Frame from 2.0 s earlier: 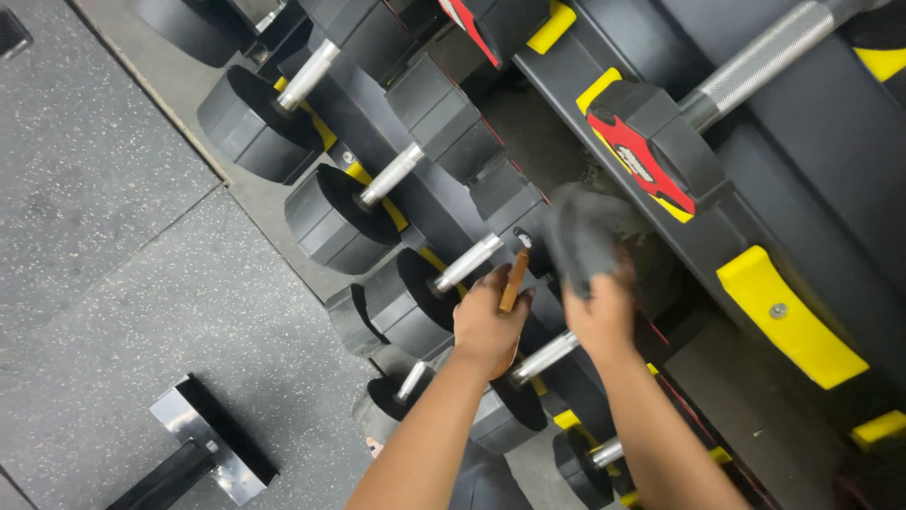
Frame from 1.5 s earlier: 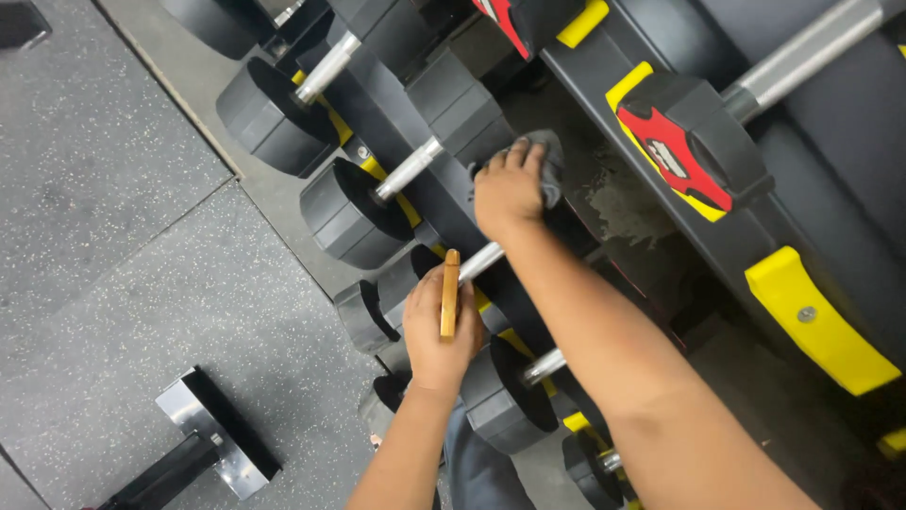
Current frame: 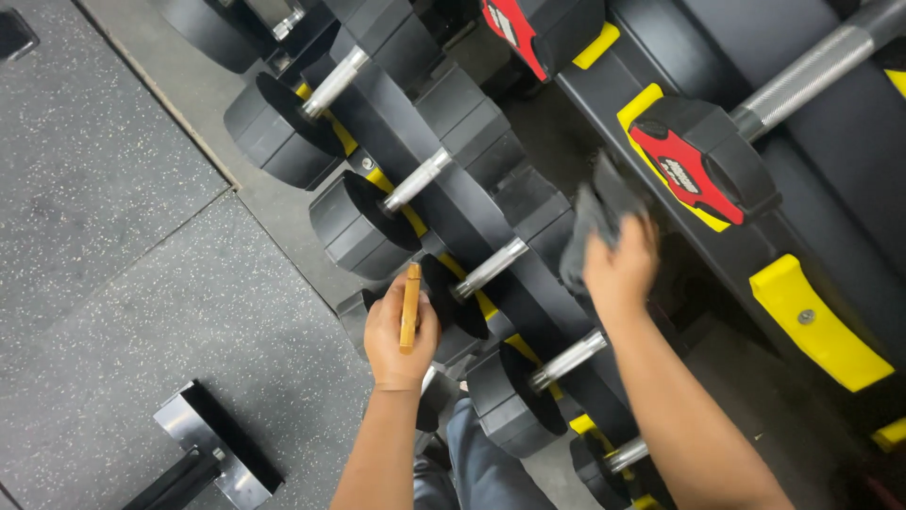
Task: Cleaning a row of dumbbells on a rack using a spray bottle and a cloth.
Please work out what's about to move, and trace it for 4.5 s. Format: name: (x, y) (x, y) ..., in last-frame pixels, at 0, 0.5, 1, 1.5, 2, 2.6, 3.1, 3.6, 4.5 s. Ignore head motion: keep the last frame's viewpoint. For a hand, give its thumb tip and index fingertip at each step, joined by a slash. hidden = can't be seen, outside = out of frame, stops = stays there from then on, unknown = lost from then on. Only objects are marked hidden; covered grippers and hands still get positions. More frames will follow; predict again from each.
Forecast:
orange spray bottle: (408, 322) (409, 322) (401, 328) (400, 329) (405, 326) (398, 328) (405, 337) (363, 351) (395, 369)
dark gray cloth: (600, 220) (599, 245) (518, 204) (596, 233) (530, 175) (497, 181) (514, 202) (459, 275) (451, 246)
left hand: (423, 296)/(413, 274) (423, 298)/(413, 277) (419, 305)/(407, 283) (417, 305)/(406, 281) (421, 304)/(416, 280) (413, 308)/(401, 285) (419, 321)/(412, 292) (388, 327)/(367, 292) (410, 366)/(409, 305)
right hand: (592, 224)/(614, 202) (571, 249)/(594, 234) (530, 234)/(515, 209) (572, 203)/(583, 207) (513, 191)/(524, 176) (503, 176)/(511, 160) (529, 230)/(513, 188) (463, 294)/(472, 260) (466, 262)/(465, 228)

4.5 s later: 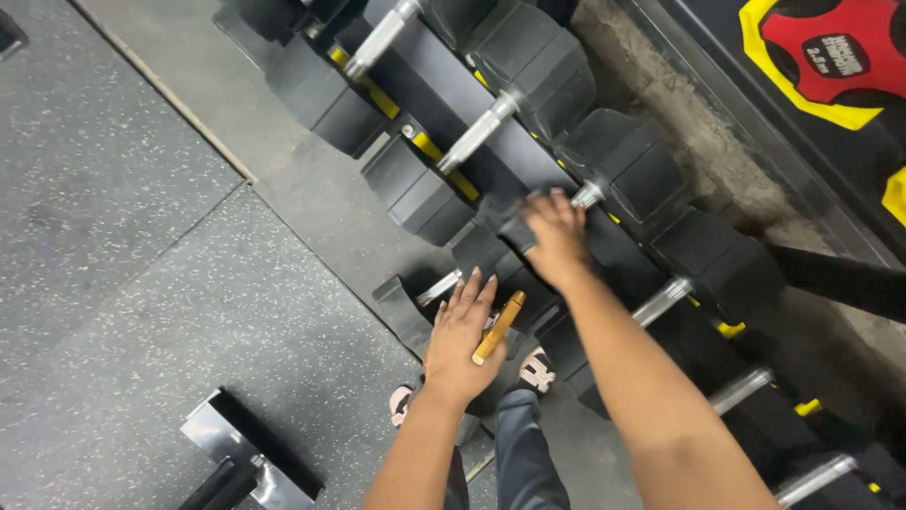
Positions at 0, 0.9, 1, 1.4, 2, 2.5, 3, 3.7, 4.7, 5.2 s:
orange spray bottle: (484, 344) (495, 341) (492, 341) (488, 338) (432, 349) (372, 359) (379, 353) (392, 354) (419, 348) (396, 355)
dark gray cloth: (512, 220) (562, 234) (546, 241) (560, 266) (488, 263) (483, 242) (516, 306) (481, 275) (575, 251) (476, 235)
left hand: (498, 341)/(492, 279) (512, 337)/(503, 285) (511, 337)/(501, 284) (506, 330)/(502, 280) (446, 332)/(412, 291) (387, 337)/(350, 298) (396, 333)/(362, 290) (409, 332)/(381, 287) (434, 330)/(408, 285) (414, 333)/(384, 289)
right hand: (528, 235)/(527, 199) (581, 233)/(571, 224) (571, 242)/(559, 231) (565, 261)/(560, 249) (482, 293)/(468, 258) (456, 261)/(463, 246) (513, 332)/(496, 310) (473, 305)/(466, 282) (578, 251)/(594, 250) (474, 229)/(487, 208)

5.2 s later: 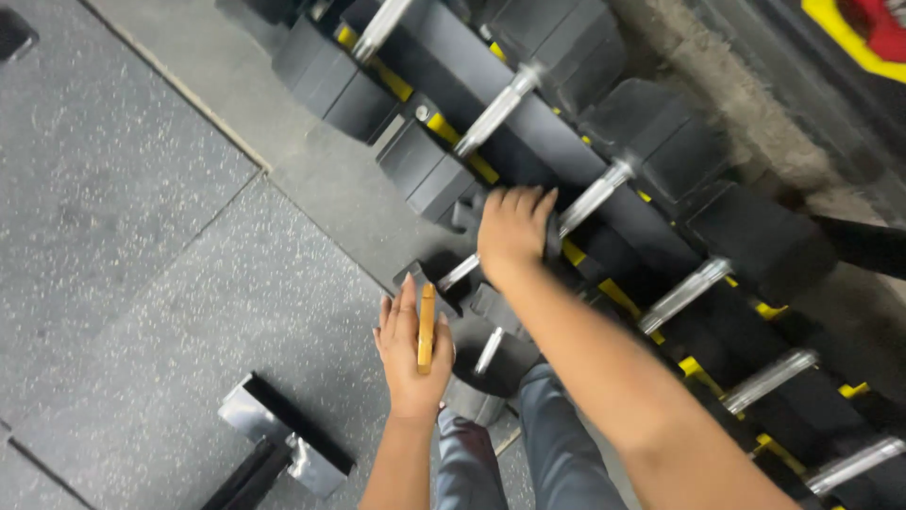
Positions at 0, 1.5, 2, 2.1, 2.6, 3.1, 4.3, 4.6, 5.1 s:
orange spray bottle: (425, 344) (456, 243) (459, 244) (460, 244) (462, 241) (457, 240) (457, 232) (437, 244) (369, 234)
dark gray cloth: (498, 220) (534, 150) (542, 188) (540, 180) (512, 155) (522, 197) (528, 186) (572, 179) (520, 196)
left hand: (442, 322)/(410, 278) (471, 228)/(446, 170) (469, 235)/(442, 176) (470, 233)/(443, 175) (469, 229)/(445, 171) (468, 236)/(439, 177) (466, 230)/(452, 173) (453, 213)/(438, 168) (384, 228)/(385, 195)
right hand: (497, 213)/(509, 190) (514, 164)/(511, 133) (549, 207)/(550, 189) (550, 209)/(553, 189) (519, 173)/(512, 155) (535, 209)/(536, 194) (539, 208)/(533, 189) (603, 168)/(578, 157) (551, 211)/(529, 176)

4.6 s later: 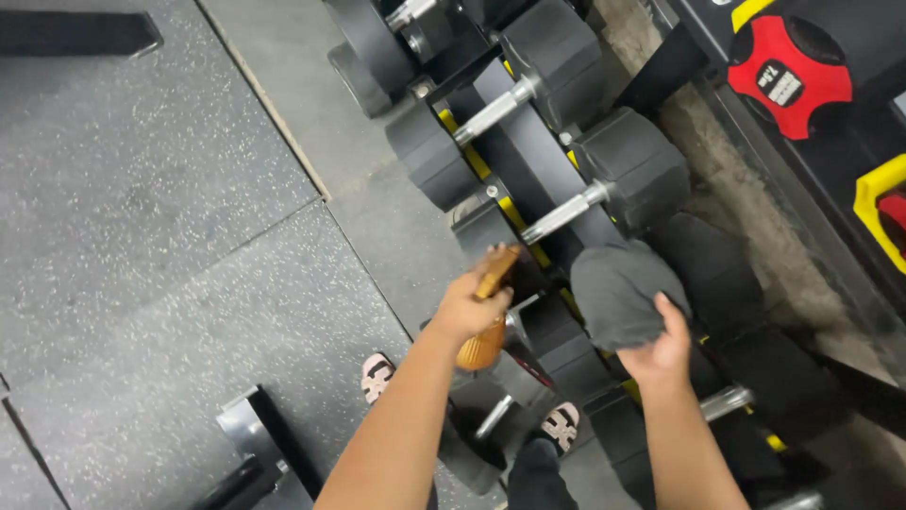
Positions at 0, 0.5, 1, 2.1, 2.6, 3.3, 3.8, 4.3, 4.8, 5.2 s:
orange spray bottle: (484, 319) (426, 294) (405, 301) (400, 286) (366, 301) (361, 301) (378, 302) (379, 312) (384, 316) (392, 317)
dark gray cloth: (624, 293) (574, 299) (580, 305) (470, 249) (475, 248) (468, 211) (466, 259) (458, 239) (502, 308) (520, 280)
left hand: (507, 295)/(503, 249) (442, 293)/(450, 262) (447, 291)/(440, 265) (412, 281)/(383, 237) (386, 294)/(346, 245) (378, 294)/(341, 244) (394, 297)/(363, 246) (395, 306)/(364, 255) (402, 309)/(375, 260) (408, 309)/(383, 257)
right hand: (658, 295)/(634, 273) (602, 323)/(586, 281) (607, 329)/(593, 286) (468, 307)/(446, 255) (472, 299)/(460, 250) (467, 225)/(473, 209) (486, 288)/(455, 266) (423, 273)/(428, 256) (473, 332)/(503, 315) (493, 292)/(523, 287)

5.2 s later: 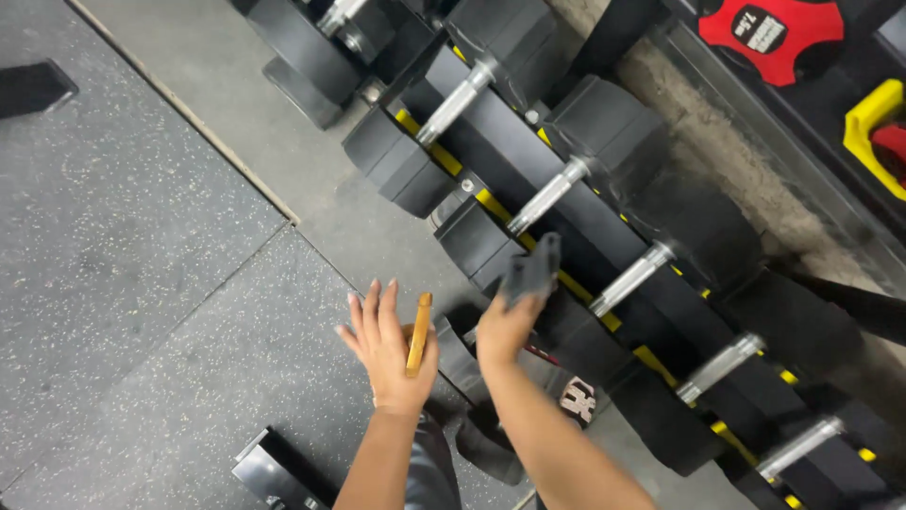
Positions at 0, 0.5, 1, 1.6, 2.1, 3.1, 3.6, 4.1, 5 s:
orange spray bottle: (416, 343) (491, 319) (492, 320) (491, 313) (482, 324) (483, 322) (482, 319) (481, 325) (477, 314)
dark gray cloth: (531, 271) (533, 179) (513, 226) (544, 207) (591, 202) (560, 121) (602, 118) (583, 163) (627, 163)
left hand: (430, 331)/(392, 284) (496, 301)/(460, 248) (507, 293)/(478, 244) (507, 285)/(469, 224) (500, 294)/(462, 234) (501, 292)/(461, 238) (504, 290)/(462, 239) (507, 292)/(463, 244) (500, 284)/(457, 236)
right hand: (507, 289)/(535, 277) (550, 210)/(556, 187) (534, 257)/(518, 220) (547, 210)/(541, 209) (601, 233)/(604, 202) (533, 140)/(550, 120) (571, 161)/(587, 104) (577, 216)/(568, 164) (592, 210)/(614, 154)

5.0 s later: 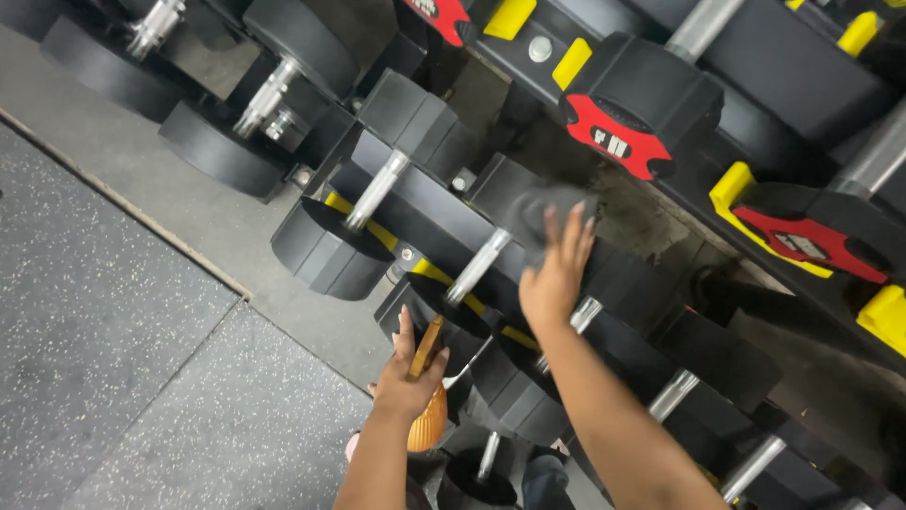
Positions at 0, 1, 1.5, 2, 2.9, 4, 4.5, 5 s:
orange spray bottle: (426, 391) (435, 396) (419, 395) (424, 398) (440, 390) (390, 345) (360, 322) (356, 316)
dark gray cloth: (553, 220) (593, 197) (553, 262) (528, 269) (520, 158) (488, 291) (426, 207) (444, 237)
left hand: (446, 356)/(399, 310) (456, 354)/(406, 308) (442, 350)/(387, 305) (446, 353)/(393, 309) (462, 355)/(406, 312) (402, 328)/(369, 294) (368, 307)/(334, 251) (367, 302)/(336, 249)
right hand: (528, 267)/(539, 213) (579, 242)/(598, 217) (552, 290)/(569, 253) (527, 317)/(521, 268) (476, 174)/(481, 166) (492, 303)/(494, 277) (420, 247)/(396, 205) (443, 258)/(448, 240)

